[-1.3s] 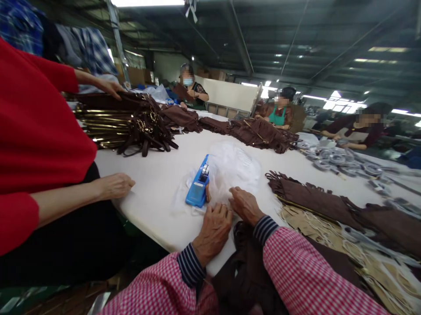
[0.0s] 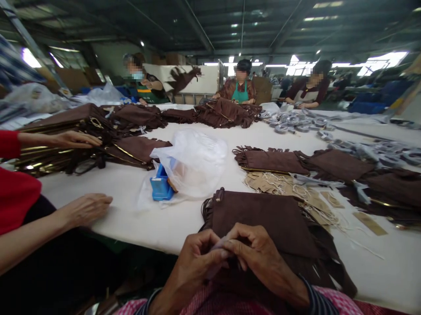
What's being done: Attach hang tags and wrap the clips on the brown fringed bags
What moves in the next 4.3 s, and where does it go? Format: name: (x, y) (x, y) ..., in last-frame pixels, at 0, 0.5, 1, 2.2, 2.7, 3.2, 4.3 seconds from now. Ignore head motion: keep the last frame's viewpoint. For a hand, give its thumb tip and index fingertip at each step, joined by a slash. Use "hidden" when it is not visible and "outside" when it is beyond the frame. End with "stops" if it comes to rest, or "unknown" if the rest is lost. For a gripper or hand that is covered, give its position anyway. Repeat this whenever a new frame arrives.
brown fringed bag: (260, 227) (236, 237) (245, 235) (235, 255) (236, 259) (243, 261) (243, 261)
small clear plastic sleeve: (220, 246) (209, 205) (224, 227) (182, 217) (192, 217) (201, 215) (207, 214)
left hand: (230, 251)/(223, 255) (211, 203)/(210, 216) (222, 225)/(224, 237) (186, 218)/(186, 224) (194, 217)/(192, 224) (201, 213)/(197, 223) (206, 223)/(214, 219)
right hand: (223, 242)/(225, 255) (221, 191)/(218, 190) (213, 181)/(219, 185) (200, 216)/(202, 222) (200, 222)/(206, 224) (215, 216)/(209, 207) (216, 216)/(211, 206)

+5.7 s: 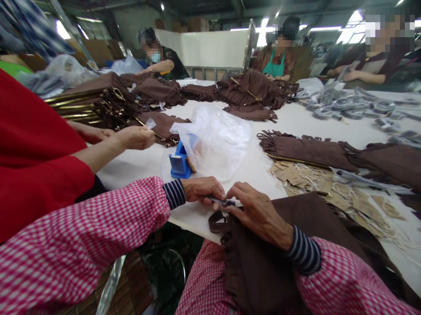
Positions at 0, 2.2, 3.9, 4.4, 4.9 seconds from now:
brown fringed bag: (263, 261) (299, 226) hidden (187, 252) (242, 261)
piece of clear tape: hidden hidden hidden (171, 168) (192, 172)
left hand: (228, 201)/(224, 204) (235, 192)/(224, 201) unknown
right hand: (228, 208)/(227, 200) (236, 206)/(243, 206) unknown

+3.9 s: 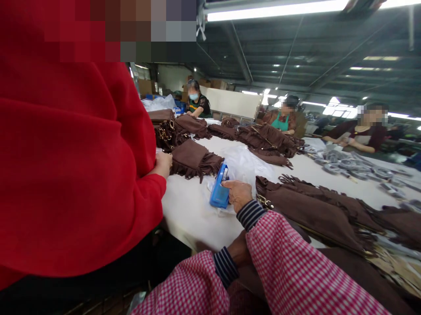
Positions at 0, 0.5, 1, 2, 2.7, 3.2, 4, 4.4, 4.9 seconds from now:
brown fringed bag: hidden (244, 294) outside outside outside outside outside outside outside
small clear plastic sleeve: hidden hidden (280, 248) (281, 252) (287, 251) (280, 257) (280, 251) (278, 246) (276, 242)
piece of clear tape: hidden (220, 195) (257, 205) (278, 251) (281, 250) hidden hidden hidden hidden

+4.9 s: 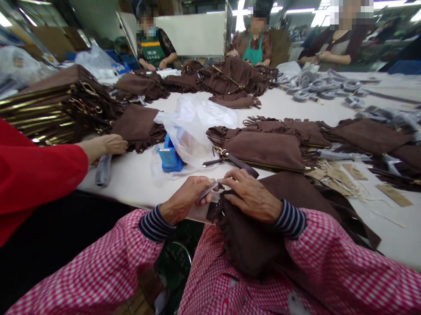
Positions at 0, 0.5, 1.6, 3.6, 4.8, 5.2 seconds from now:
brown fringed bag: (257, 234) (277, 232) (278, 220) (282, 220) (282, 220) (282, 212)
small clear plastic sleeve: (208, 190) (239, 158) (249, 178) (227, 179) stops
long clear plastic sleeve: hidden hidden hidden (160, 275) (152, 241) (143, 232)
left hand: (218, 181)/(218, 192) (234, 182)/(243, 184) (238, 216)/(232, 208) (149, 284)/(146, 256) (157, 235)/(159, 252) (146, 227)/(143, 244)
right hand: (224, 197)/(217, 186) (265, 163)/(257, 181) (266, 169)/(251, 171) (174, 275)/(173, 279) (179, 214)/(182, 220) (190, 201)/(187, 202)

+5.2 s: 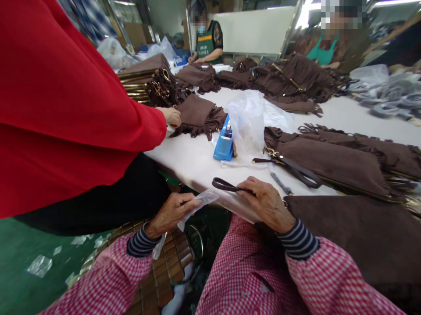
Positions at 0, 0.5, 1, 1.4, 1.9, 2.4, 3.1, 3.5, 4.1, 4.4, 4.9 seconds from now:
brown fringed bag: (349, 236) (342, 233) (346, 231) (353, 236) (351, 243) (354, 238) (343, 241) (345, 243) (337, 241) (333, 248) (321, 246)
long clear plastic sleeve: (196, 204) (197, 199) (203, 200) (217, 198) (224, 206) (242, 207) (255, 200) (248, 195) (266, 199) (274, 205) (290, 205)
left hand: (201, 201)/(194, 214) (200, 198)/(191, 210) (206, 197)/(201, 210) (224, 201)/(218, 205) (229, 207)/(223, 211) (262, 212)/(256, 211) (260, 217)/(265, 181) (252, 206)/(242, 197) (265, 208)/(259, 201) (267, 209)/(264, 202) (284, 211)/(277, 205)
right hand: (241, 191)/(236, 191) (245, 192)/(240, 196) (235, 200)/(228, 201) (237, 200)/(231, 200) (273, 210)/(274, 212) (276, 205)/(278, 207) (277, 200)/(276, 202) (277, 200)/(276, 202) (285, 205)/(288, 207) (295, 207)/(292, 205) (301, 194)/(295, 195)

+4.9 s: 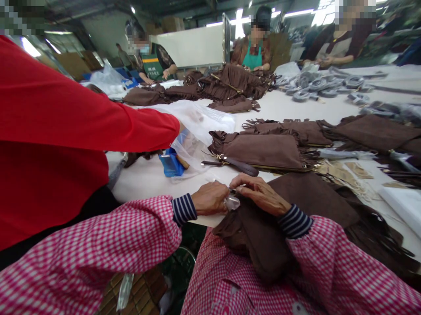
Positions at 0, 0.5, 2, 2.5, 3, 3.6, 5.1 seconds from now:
brown fringed bag: (270, 227) (267, 229) hidden (265, 228) (274, 223) (267, 212) hidden
long clear plastic sleeve: (232, 202) (201, 208) hidden (211, 199) (210, 202) (211, 204) hidden
left hand: (230, 209)/(225, 205) (215, 203)/(202, 215) unknown
right hand: (235, 190)/(232, 192) (226, 205)/(235, 208) unknown

